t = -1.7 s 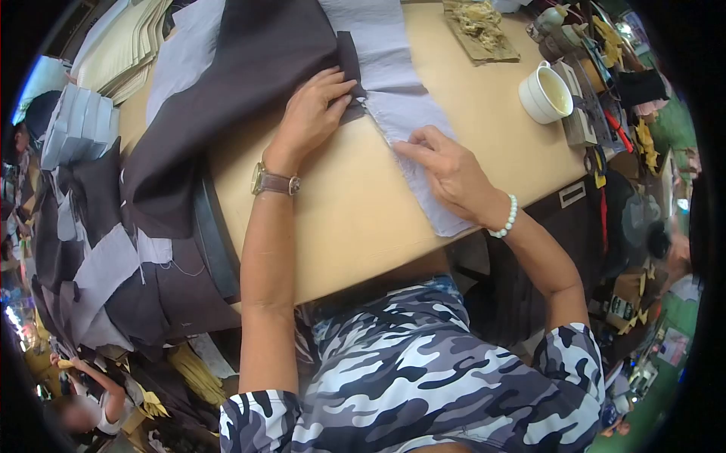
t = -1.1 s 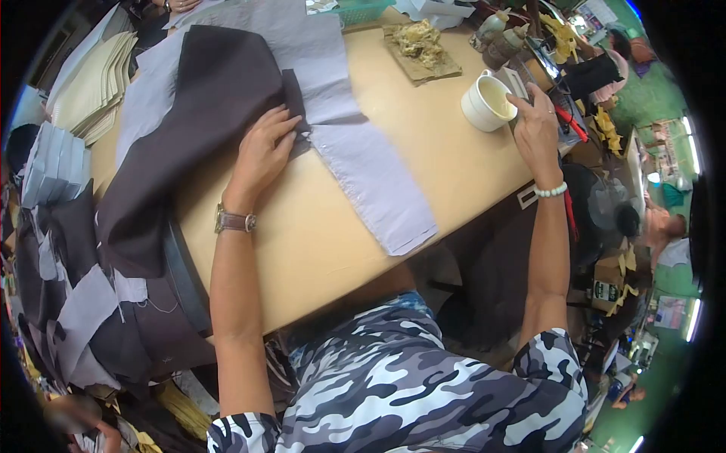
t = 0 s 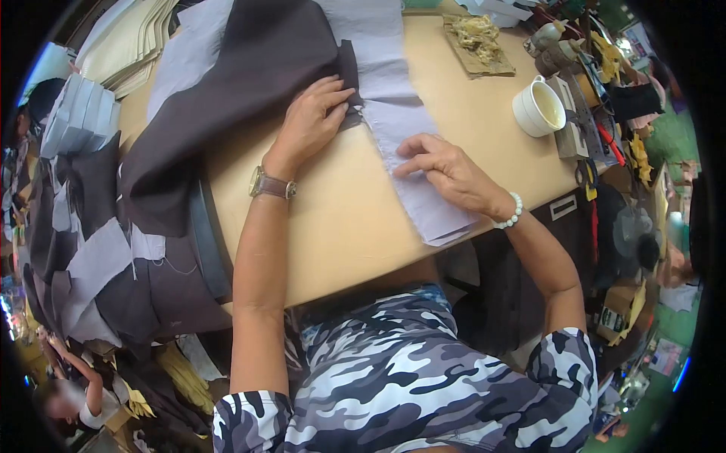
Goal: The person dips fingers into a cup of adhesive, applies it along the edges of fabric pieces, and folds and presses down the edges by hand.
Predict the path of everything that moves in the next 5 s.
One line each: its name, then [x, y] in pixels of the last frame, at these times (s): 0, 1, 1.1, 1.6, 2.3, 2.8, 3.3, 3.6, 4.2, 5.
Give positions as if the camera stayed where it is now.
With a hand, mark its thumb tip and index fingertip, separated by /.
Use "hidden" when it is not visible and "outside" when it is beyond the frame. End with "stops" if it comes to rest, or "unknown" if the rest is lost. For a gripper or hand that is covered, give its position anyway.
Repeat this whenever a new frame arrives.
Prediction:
right hand: [434, 175]/[403, 173] [426, 207]/[406, 190] [435, 232]/[417, 215] [425, 191]/[402, 168] [439, 235]/[423, 225] [569, 126]/[559, 110] [571, 136]/[559, 129] [456, 186]/[423, 185] [427, 176]/[399, 172] [442, 228]/[419, 214]

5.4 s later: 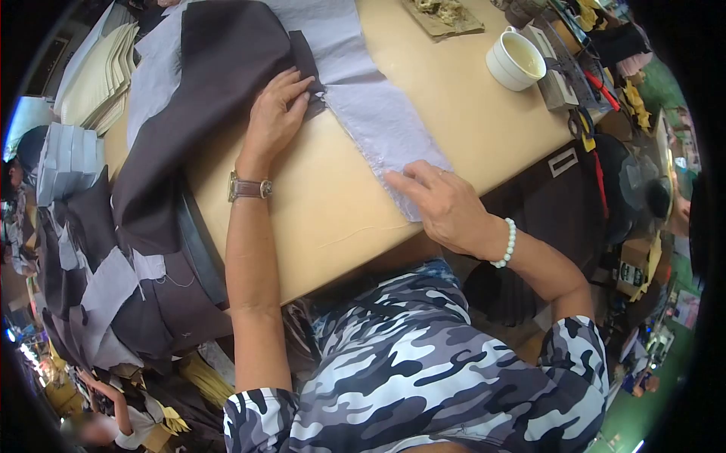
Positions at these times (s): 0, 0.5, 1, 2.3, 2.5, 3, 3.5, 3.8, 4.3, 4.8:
dark brown fabric piece with light grey lining: [238, 66] [238, 66] [238, 66] [271, 59] [274, 57] [269, 52] [267, 59] [273, 48] [276, 20] [271, 46]
left hand: [305, 95]/[311, 77] [305, 95]/[311, 76] [305, 96]/[311, 76] [336, 130]/[316, 118] [207, 183]/[193, 180] [203, 186]/[183, 179] [161, 144]/[161, 125] [166, 214]/[188, 182] [157, 69]/[194, 38] [194, 98]/[187, 92]
right hand: [426, 204]/[394, 179] [441, 234]/[419, 212] [462, 207]/[445, 196] [241, 57]/outside [227, 176]/[186, 127] [288, 124]/[274, 61] [218, 146]/[242, 65] [173, 91]/[205, 26] [193, 83]/[233, 19] [308, 209]/[325, 131]

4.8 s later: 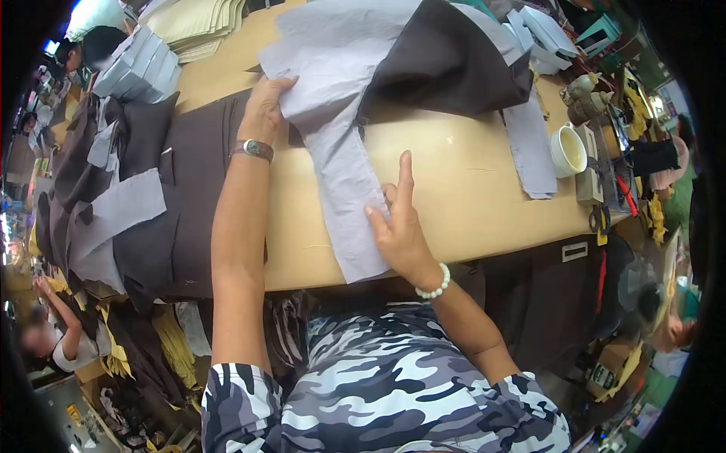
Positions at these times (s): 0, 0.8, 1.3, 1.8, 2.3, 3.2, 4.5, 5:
dark brown fabric piece with light grey lining: [388, 66] [382, 81] [379, 73] [380, 70] [385, 68] [399, 62] [373, 66] [374, 63]
left hand: [298, 75]/[291, 66] [329, 126]/[317, 111] [311, 103]/[296, 102] [291, 95]/[289, 90] [333, 142]/[339, 125] [346, 112]/[340, 98] stops
right hand: [371, 211]/[411, 154] [365, 230]/[398, 171] [369, 93]/[363, 47] [386, 96]/[386, 54] [386, 97]/[390, 54] [586, 179]/[581, 156] [364, 146]/[340, 123] [361, 146]/[345, 123]

